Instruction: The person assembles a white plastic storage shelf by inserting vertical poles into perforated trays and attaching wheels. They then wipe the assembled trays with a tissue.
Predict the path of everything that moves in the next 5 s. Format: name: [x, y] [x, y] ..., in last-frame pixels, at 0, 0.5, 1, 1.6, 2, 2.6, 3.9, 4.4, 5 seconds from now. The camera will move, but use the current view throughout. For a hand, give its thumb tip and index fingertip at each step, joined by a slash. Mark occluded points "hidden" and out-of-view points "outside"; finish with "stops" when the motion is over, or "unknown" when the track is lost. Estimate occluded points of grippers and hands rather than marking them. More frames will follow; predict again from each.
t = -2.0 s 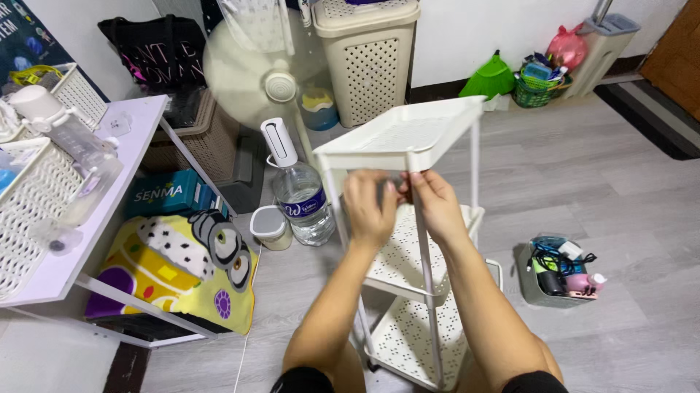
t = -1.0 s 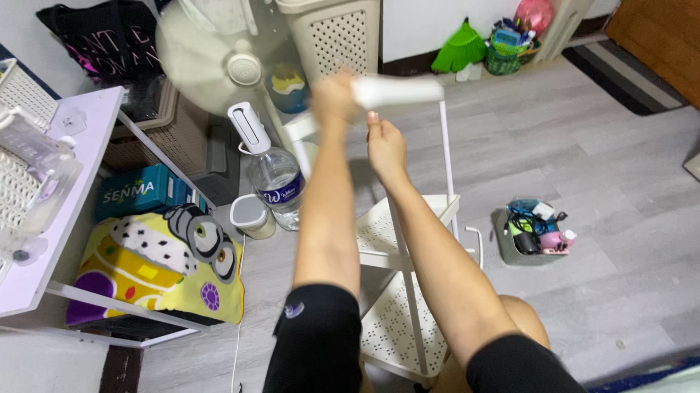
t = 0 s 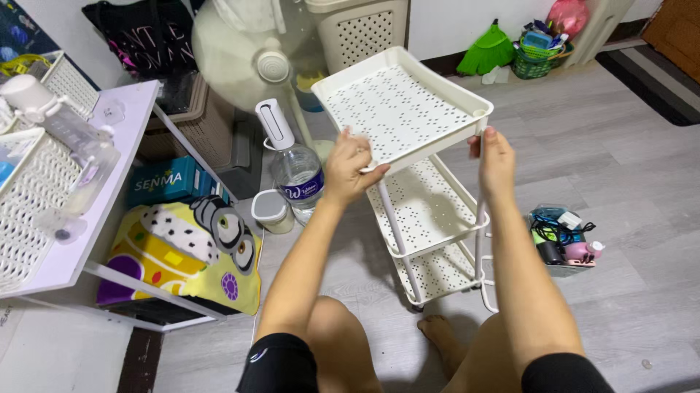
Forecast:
white perforated tray: [399, 109] [440, 106] [436, 114] [425, 124] [411, 124] [408, 121] [440, 185] [632, 192] [516, 195]
white wheeled storage shelf: [424, 218] [423, 243] [419, 258] [412, 257] [411, 257] [413, 258] hidden [415, 181] [415, 181]
white plastic pole: [482, 180] [526, 181] stops
white plastic pole: [388, 213] [432, 210] [437, 204] [443, 206] [427, 215] [424, 215] hidden hidden [329, 203]
left hand: [389, 166]/[368, 164] [449, 110]/[426, 131] [457, 82]/[450, 98] [465, 99]/[457, 110] [460, 130]/[436, 116] [456, 116]/[433, 101] [388, 292]/[335, 283] [495, 238]/[460, 192] [314, 157]/[303, 156]
right hand: [493, 128]/[478, 137] [439, 152]/[431, 159] [449, 122]/[438, 135] [455, 124]/[444, 141] [433, 135]/[429, 141] [431, 129]/[426, 145] [491, 195]/[457, 200] [666, 278]/[689, 240] [524, 229]/[544, 213]

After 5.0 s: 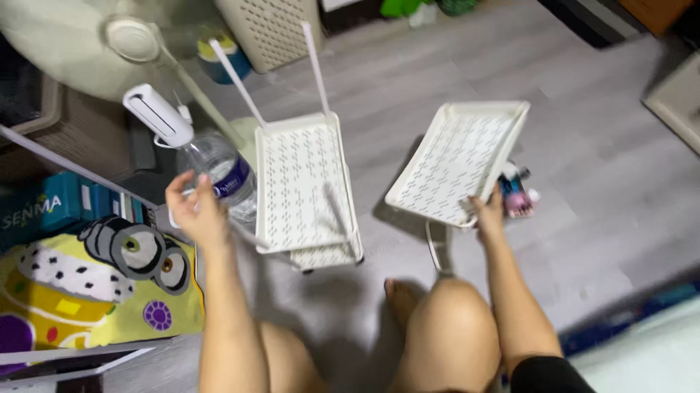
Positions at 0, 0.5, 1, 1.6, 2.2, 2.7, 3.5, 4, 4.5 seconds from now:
white perforated tray: [459, 162] [412, 158] [408, 159] [420, 170] stops
white wheeled storage shelf: [306, 188] [286, 156] [278, 181] [288, 193] [296, 219] [308, 211] [284, 239] [314, 228] [297, 219]
white plastic pole: [337, 213] [337, 213] [337, 213] [331, 215] [329, 244] [319, 232] [134, 265] [259, 199] [277, 191]
white plastic pole: [241, 227] [183, 233] [166, 251] [231, 213] [231, 213] [231, 213] [228, 211] [272, 245] [296, 247]
left hand: [205, 174]/[191, 173] [148, 204]/[148, 200] [148, 225]/[149, 225] [262, 223]/[259, 226] [304, 239]/[297, 241] [308, 258]/[276, 254] [218, 279]/[211, 284] [280, 243]/[280, 242] [280, 239]/[284, 238]
right hand: [471, 197]/[489, 177] [415, 178]/[436, 174] [407, 187]/[419, 186] [331, 202]/[315, 199] [305, 232]/[317, 255] [301, 239]/[308, 246] [216, 249]/[227, 217] [234, 261]/[247, 270] [260, 267]/[274, 264]

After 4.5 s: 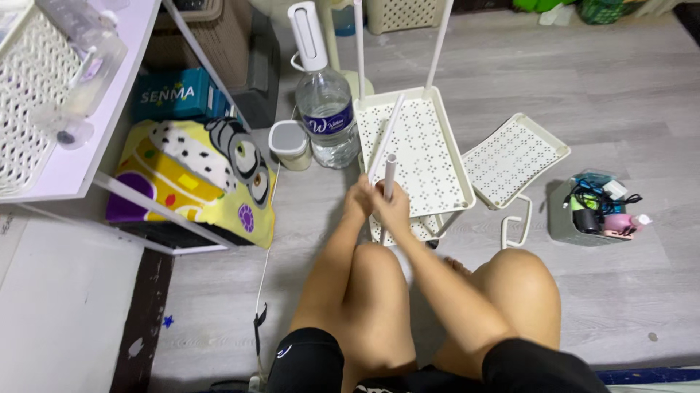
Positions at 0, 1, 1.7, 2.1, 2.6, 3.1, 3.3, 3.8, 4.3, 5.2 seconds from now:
white wheeled storage shelf: [416, 158] [418, 161] [410, 169] [380, 189] [360, 187] [373, 189] [381, 187] [378, 186] [377, 189] [402, 187]
white plastic pole: [385, 136] [407, 141] [396, 160] [370, 174] [385, 106] [436, 149] [430, 163] [451, 188] [428, 131] [537, 211]
white plastic pole: [388, 191] [382, 191] [484, 65] [523, 114] [472, 118] [497, 111] [513, 120] [521, 132] [559, 104] [537, 213]
white plastic pole: [440, 44] [440, 44] [440, 44] [440, 44] [472, 141] [488, 137] [503, 144] [501, 135] [506, 150] [506, 150]
left hand: [373, 181]/[372, 182] [380, 186]/[372, 182] [362, 185]/[360, 182] [325, 185]/[328, 180] [395, 169]/[377, 161] [413, 193]/[399, 190] [415, 194]/[404, 198] [441, 200]/[418, 207] [416, 178]/[403, 178] [405, 200]/[401, 182]
right hand: [366, 191]/[376, 194] [353, 209]/[371, 205] [427, 115]/[443, 129] [489, 133]/[490, 146] [459, 161]/[457, 143] [469, 146]/[472, 143] [474, 150]/[480, 151] [474, 147]/[488, 155] [497, 126]/[533, 125] [518, 209]/[511, 207]

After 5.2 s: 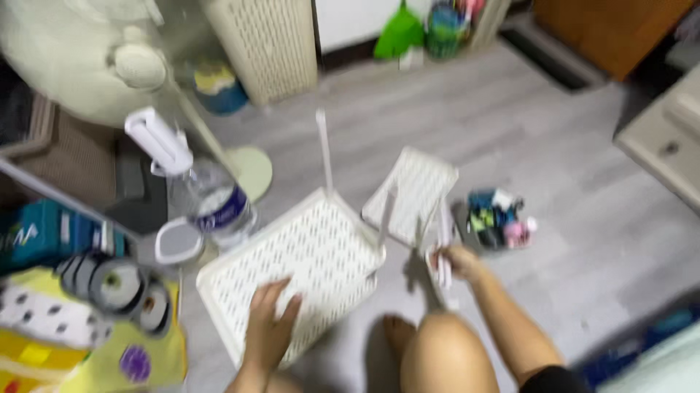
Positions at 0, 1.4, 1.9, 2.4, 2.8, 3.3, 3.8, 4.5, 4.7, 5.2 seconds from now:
white wheeled storage shelf: [293, 278] [293, 265] [285, 269] [279, 276] [282, 270] [289, 272] [295, 279] [293, 286] stops
white plastic pole: [442, 246] [407, 191] [407, 191] [407, 191] [407, 191] hidden hidden hidden hidden hidden
white plastic pole: [447, 240] [421, 196] [421, 196] [421, 196] [421, 196] hidden hidden hidden hidden hidden
white plastic pole: [387, 216] [387, 216] [376, 199] [372, 207] [375, 202] [384, 162] [379, 148] [445, 183] [445, 211] [427, 203]
white plastic pole: [325, 153] [325, 153] [325, 153] [325, 153] [325, 153] [325, 153] [352, 168] [346, 177] stops
left hand: [300, 292]/[291, 273] [321, 322]/[305, 287] [373, 276]/[355, 250] [367, 262]/[353, 242] [371, 260]/[357, 239] [378, 274]/[368, 252] [357, 244]/[336, 220] [358, 238]/[324, 208] [360, 238]/[323, 208] [363, 246]/[327, 214]
right hand: [430, 241]/[424, 241] [419, 207]/[428, 195] [376, 196]/[368, 190] [338, 230]/[359, 228] [350, 204]/[361, 226] [367, 199]/[381, 202] [342, 191]/[370, 181] [426, 188]/[424, 189] [432, 214]/[432, 213] [417, 215]/[417, 203]

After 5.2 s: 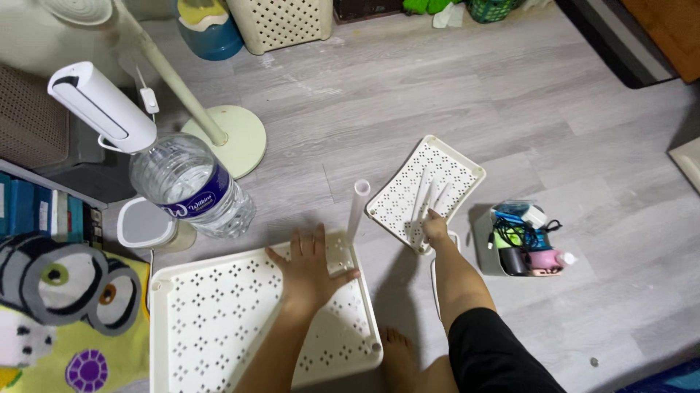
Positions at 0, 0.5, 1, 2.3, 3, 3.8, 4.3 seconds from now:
white wheeled storage shelf: [262, 319] [264, 319] [258, 315] [256, 324] [267, 304] [296, 293] [270, 368]
white plastic pole: [355, 213] [355, 213] [359, 222] [435, 218] [433, 217] hidden hidden
left hand: [360, 274]/[320, 224] [360, 272]/[320, 221] [366, 267]/[345, 225] [351, 240]/[329, 223] [350, 222]/[321, 192] [226, 312]/[227, 315] [274, 334]/[257, 309]
right hand: [423, 222]/[424, 207] [413, 203]/[418, 192] [328, 228]/[348, 217] [429, 225]/[429, 216] [424, 219]/[426, 203] [292, 377]/[272, 344] [303, 329]/[318, 320]

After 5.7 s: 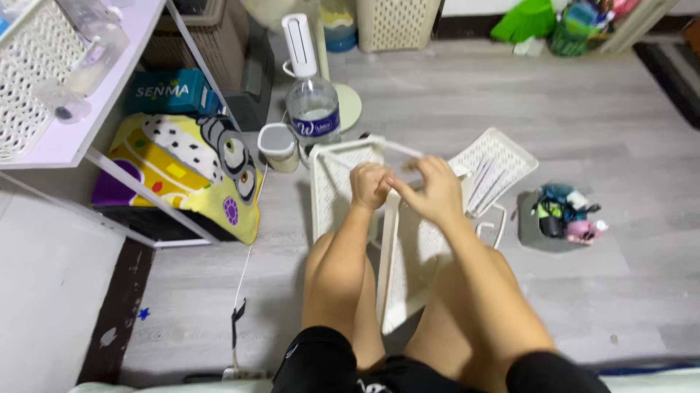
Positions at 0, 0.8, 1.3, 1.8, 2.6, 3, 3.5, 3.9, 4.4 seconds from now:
white wheeled storage shelf: [383, 224] [416, 200] [415, 199] [426, 197] [394, 198] [395, 194] [409, 159] [469, 146] [423, 196]
left hand: [390, 175]/[389, 180] [416, 191]/[412, 196] [380, 165]/[394, 180] [386, 155]/[393, 173] [368, 174]/[360, 168] [372, 178]/[362, 159] [361, 154]/[350, 144] [375, 156]/[365, 153] [320, 160]/[322, 157]
right hand: [391, 183]/[409, 180] [400, 237]/[418, 226] [387, 236]/[401, 221] [388, 219]/[400, 213] [413, 217]/[433, 193] [443, 233]/[437, 212] [458, 191]/[463, 182] [465, 189]/[475, 175] [383, 220]/[374, 210]

